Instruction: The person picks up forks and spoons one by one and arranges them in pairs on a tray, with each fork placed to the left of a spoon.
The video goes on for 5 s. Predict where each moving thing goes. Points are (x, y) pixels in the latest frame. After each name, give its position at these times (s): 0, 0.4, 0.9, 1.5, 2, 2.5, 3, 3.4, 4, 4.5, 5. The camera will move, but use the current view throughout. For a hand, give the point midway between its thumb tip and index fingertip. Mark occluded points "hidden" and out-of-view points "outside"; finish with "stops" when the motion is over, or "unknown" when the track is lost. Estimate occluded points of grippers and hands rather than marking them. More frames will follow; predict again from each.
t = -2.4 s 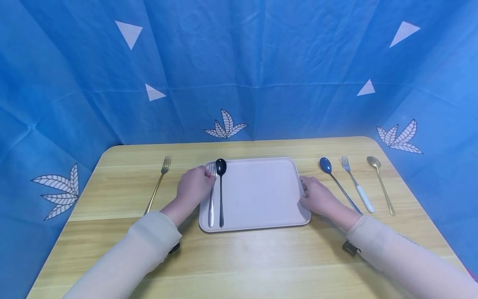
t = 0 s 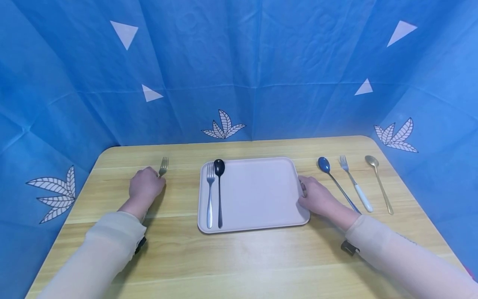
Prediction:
gold fork: (155, 186) (156, 187) (156, 187) (159, 190) (162, 191) (167, 191) (173, 191) (180, 191) (189, 190) (202, 189) (213, 190)
left hand: (154, 183) (154, 185) (154, 186) (156, 189) (159, 188) (162, 188) (169, 187) (175, 187) (186, 186) (198, 186) (209, 185)

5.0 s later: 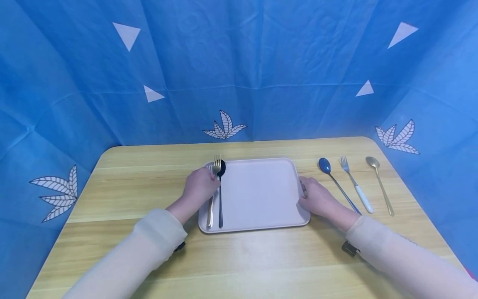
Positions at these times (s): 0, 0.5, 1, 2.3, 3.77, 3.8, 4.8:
gold fork: (214, 190) (225, 193) (232, 193) (242, 193) stops
left hand: (210, 185) (220, 187) (227, 189) (237, 189) stops

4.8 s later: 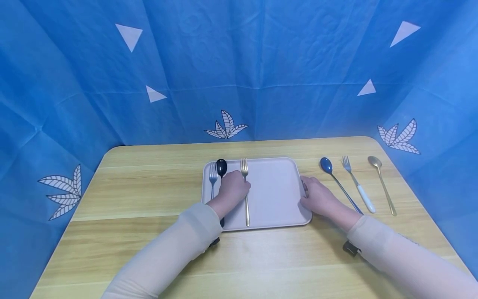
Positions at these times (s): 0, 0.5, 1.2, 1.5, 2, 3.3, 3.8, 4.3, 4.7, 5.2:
left hand: (241, 187) (235, 183) (215, 183) (209, 184) (198, 188) (198, 199) stops
right hand: (301, 188) (301, 188) (300, 188) (300, 188) (300, 188) (300, 188) (307, 194) (318, 188) (323, 184) (330, 180)

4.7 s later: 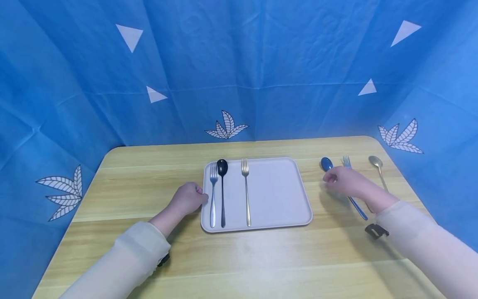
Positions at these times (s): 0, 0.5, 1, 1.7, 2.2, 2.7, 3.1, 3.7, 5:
blue spoon: (341, 185) (341, 185) (342, 186) (341, 185) (341, 186) (340, 188) (337, 190) (334, 191) (322, 192)
right hand: (324, 184) (331, 180) (335, 178) (335, 179) (337, 181) (336, 187) (331, 187) (328, 189) (317, 189)

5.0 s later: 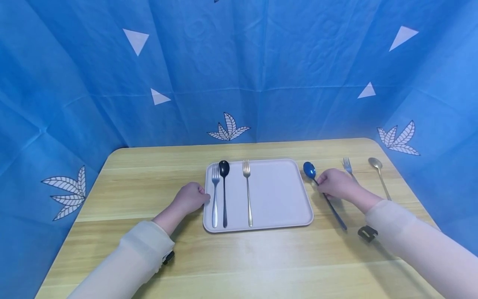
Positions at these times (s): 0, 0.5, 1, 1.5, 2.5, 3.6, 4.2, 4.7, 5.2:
blue spoon: (323, 192) (318, 192) (313, 192) (301, 191) (290, 191) (279, 190) (273, 188) (270, 187) (266, 188)
right hand: (317, 189) (313, 189) (306, 190) (295, 188) (284, 188) (272, 185) (268, 184) (264, 185) (261, 184)

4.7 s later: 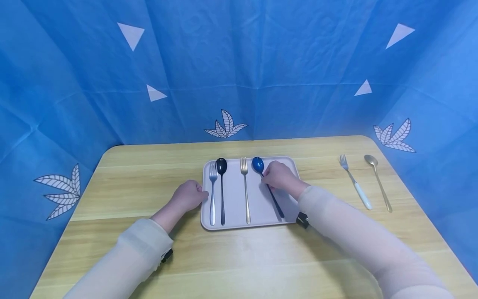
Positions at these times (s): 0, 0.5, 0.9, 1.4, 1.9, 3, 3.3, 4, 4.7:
blue spoon: (267, 185) (264, 185) (263, 186) (261, 186) stops

